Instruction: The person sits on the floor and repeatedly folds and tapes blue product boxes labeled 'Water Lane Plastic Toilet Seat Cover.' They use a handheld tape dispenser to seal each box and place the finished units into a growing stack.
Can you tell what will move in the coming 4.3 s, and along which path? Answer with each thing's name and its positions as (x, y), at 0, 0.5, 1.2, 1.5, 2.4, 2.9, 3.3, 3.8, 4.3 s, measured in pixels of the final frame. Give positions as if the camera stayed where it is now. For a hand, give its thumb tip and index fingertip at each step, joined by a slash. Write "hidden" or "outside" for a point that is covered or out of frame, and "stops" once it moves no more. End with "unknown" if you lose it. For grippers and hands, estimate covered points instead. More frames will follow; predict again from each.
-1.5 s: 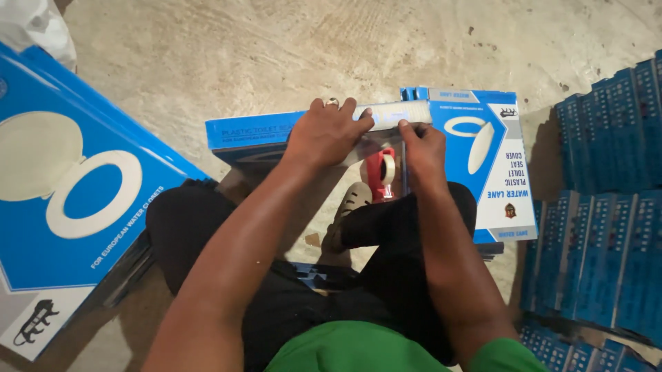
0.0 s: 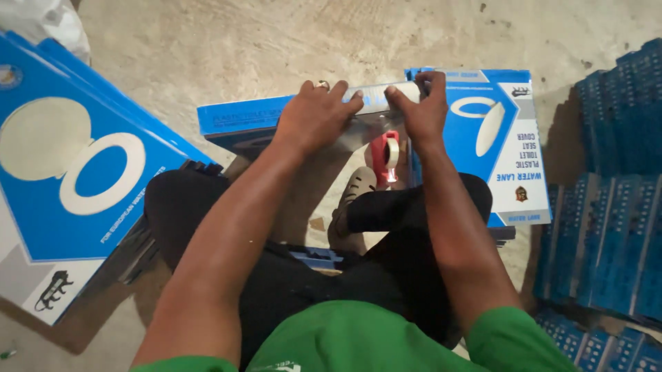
blue toilet seat cover box: (308, 124) (313, 127) (324, 95) (310, 86) (306, 92) (307, 93) (283, 95) (263, 99) (316, 80)
red tape dispenser: (387, 159) (387, 159) (387, 159) (386, 157) (383, 157) (382, 155) (369, 149) (363, 154) (381, 153)
left hand: (346, 122)/(357, 105) (337, 134)/(352, 101) (262, 112)/(246, 81) (241, 108)/(238, 70) (241, 113)/(256, 76) (243, 114)/(260, 82) (222, 116)/(228, 81) (204, 111)/(198, 101) (249, 107)/(238, 76)
right hand: (396, 93)/(419, 83) (461, 114)/(458, 111) (401, 183)/(408, 178) (386, 186)/(395, 178) (388, 174)/(390, 177) (388, 174)/(389, 181) (385, 185)/(386, 185) (381, 186)/(382, 188) (440, 162)/(435, 163)

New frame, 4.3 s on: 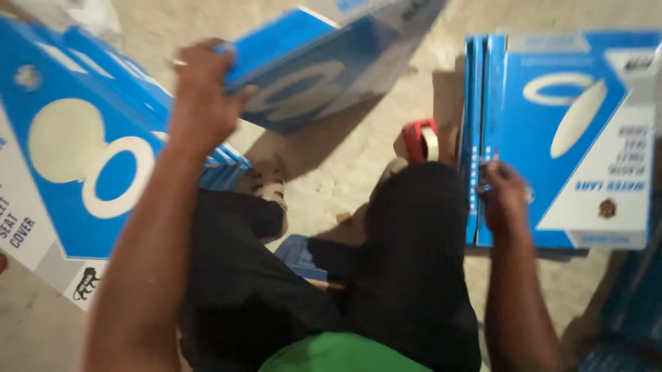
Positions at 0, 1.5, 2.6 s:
blue toilet seat cover box: (326, 62) (317, 43) (310, 52)
left hand: (248, 94)/(232, 58) (259, 93)/(247, 54) (256, 93)/(242, 56)
right hand: (486, 164)/(480, 165) (287, 63)/(340, 50) (314, 4)/outside

